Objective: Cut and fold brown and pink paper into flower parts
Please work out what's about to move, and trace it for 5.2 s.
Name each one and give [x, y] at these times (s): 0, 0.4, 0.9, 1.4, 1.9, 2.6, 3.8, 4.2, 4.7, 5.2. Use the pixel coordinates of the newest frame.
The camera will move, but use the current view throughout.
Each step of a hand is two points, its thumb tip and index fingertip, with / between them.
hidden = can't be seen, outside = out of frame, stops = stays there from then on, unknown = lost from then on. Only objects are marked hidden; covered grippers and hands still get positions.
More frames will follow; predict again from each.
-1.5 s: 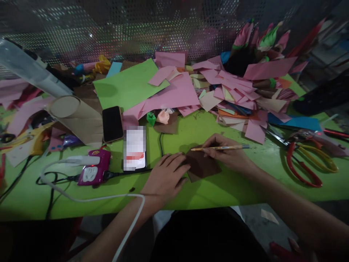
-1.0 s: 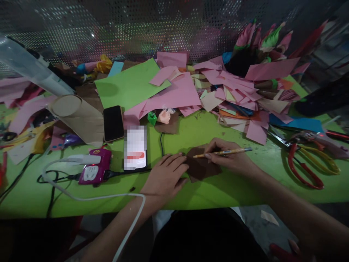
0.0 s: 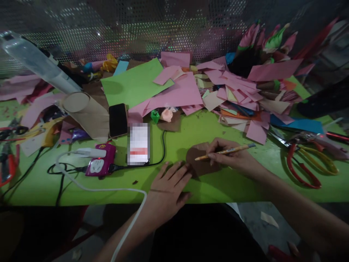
yellow pencil: [225, 152] [217, 145] [216, 146] [219, 154] [220, 159] [216, 151] [230, 156] [216, 156] [215, 158] [234, 152]
right hand: [206, 155]/[210, 157] [199, 146]/[204, 148] [199, 147]/[203, 149] [201, 160]/[207, 161] [202, 166]/[209, 167] [198, 154]/[203, 156] [209, 152]/[209, 152] [202, 155]/[205, 157] [201, 155]/[203, 158] [217, 145]/[221, 150]

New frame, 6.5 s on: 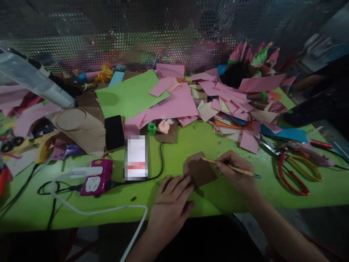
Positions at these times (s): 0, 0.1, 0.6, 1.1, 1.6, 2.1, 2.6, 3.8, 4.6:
yellow pencil: [232, 167] [234, 167] [222, 176] [218, 178] [235, 170] [235, 171] [218, 186] [233, 186] [235, 186]
left hand: [191, 200]/[195, 185] [190, 200]/[195, 185] [194, 203]/[195, 185] [193, 203]/[195, 188] [190, 201]/[195, 186] [192, 203]/[196, 187] [195, 207]/[196, 192] [191, 202]/[194, 190] [193, 203]/[195, 189]
right hand: [216, 162]/[219, 166] [218, 160]/[220, 165] [208, 174]/[209, 176] [204, 175]/[204, 179] [220, 164]/[222, 169] [221, 164]/[223, 169] [203, 184]/[203, 187] [216, 182]/[217, 184] [219, 179]/[221, 182]

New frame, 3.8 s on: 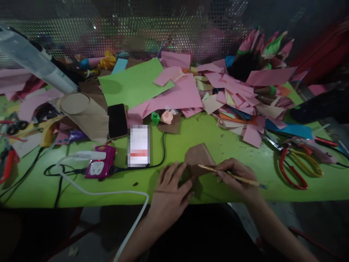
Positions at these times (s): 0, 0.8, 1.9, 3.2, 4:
yellow pencil: [232, 176] [234, 176] [221, 185] [223, 189] [256, 183]
right hand: [216, 172]/[217, 174] [219, 170]/[220, 173] [208, 182]/[209, 185] [210, 185]/[210, 188] [239, 173]/[241, 176]

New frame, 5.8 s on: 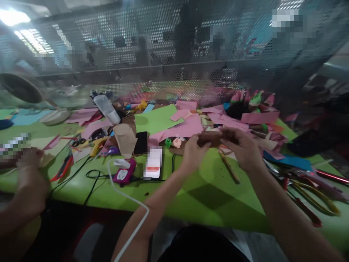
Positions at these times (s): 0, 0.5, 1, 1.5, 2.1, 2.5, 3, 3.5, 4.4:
brown paper piece: [210, 138] [211, 143] [211, 150] [205, 142] [211, 145] [213, 145] [214, 146] [215, 150] [219, 145]
left hand: [209, 144]/[208, 137] [204, 141]/[204, 141] [202, 145]/[199, 132] [204, 141]/[201, 143] [210, 146]/[214, 149] [215, 149]/[217, 151] [214, 148]/[217, 154] [212, 152]/[217, 157] [214, 149]/[213, 152]
right hand: [221, 141]/[220, 133] [226, 150]/[221, 150] [219, 146]/[215, 138] [219, 149]/[211, 140] [215, 145]/[216, 147] [216, 144]/[219, 146] [215, 144]/[217, 146] [216, 144]/[217, 146] [223, 139]/[224, 142]

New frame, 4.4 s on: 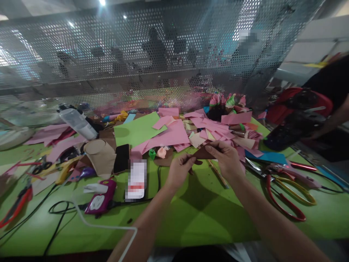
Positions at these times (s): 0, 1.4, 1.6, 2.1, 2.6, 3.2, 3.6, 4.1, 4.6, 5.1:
brown paper piece: [202, 154] [203, 152] [203, 152] [205, 152] [201, 156] [199, 150] [190, 145] [201, 152] [198, 154] [198, 148]
left hand: [198, 157]/[198, 161] [197, 157]/[196, 160] [197, 157]/[197, 160] [193, 157]/[196, 162] [196, 159]/[195, 167] [189, 155]/[191, 163] [185, 151]/[185, 162] [187, 160]/[196, 147] [195, 157]/[193, 158] [196, 155]/[194, 160]
right hand: [205, 147]/[207, 149] [207, 146]/[207, 146] [207, 146]/[207, 146] [207, 146]/[208, 146] [201, 151]/[203, 152] [193, 157]/[193, 152] [217, 139]/[220, 142] [207, 149]/[204, 138] [204, 153]/[201, 137] [204, 148]/[206, 149]

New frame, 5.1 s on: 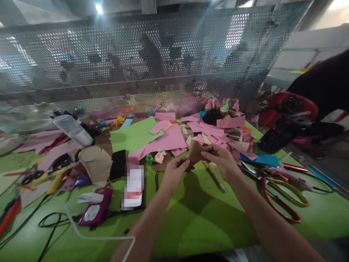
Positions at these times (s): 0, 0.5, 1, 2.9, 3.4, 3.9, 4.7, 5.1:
brown paper piece: [195, 153] [194, 155] [188, 156] [188, 156] [190, 157] [190, 158] [190, 159] [192, 163]
scissors with red and yellow handles: [272, 186] [272, 186] [272, 186] [223, 177] [223, 178] [224, 179] stops
left hand: [194, 161]/[192, 165] [193, 160]/[192, 162] [191, 158]/[186, 160] [189, 159]/[186, 163] [192, 160]/[188, 166] [191, 160]/[187, 166] [190, 159]/[187, 168] [194, 162]/[189, 172]
right hand: [201, 153]/[203, 154] [199, 155]/[202, 156] [223, 161]/[216, 159] [217, 184]/[208, 170] unknown

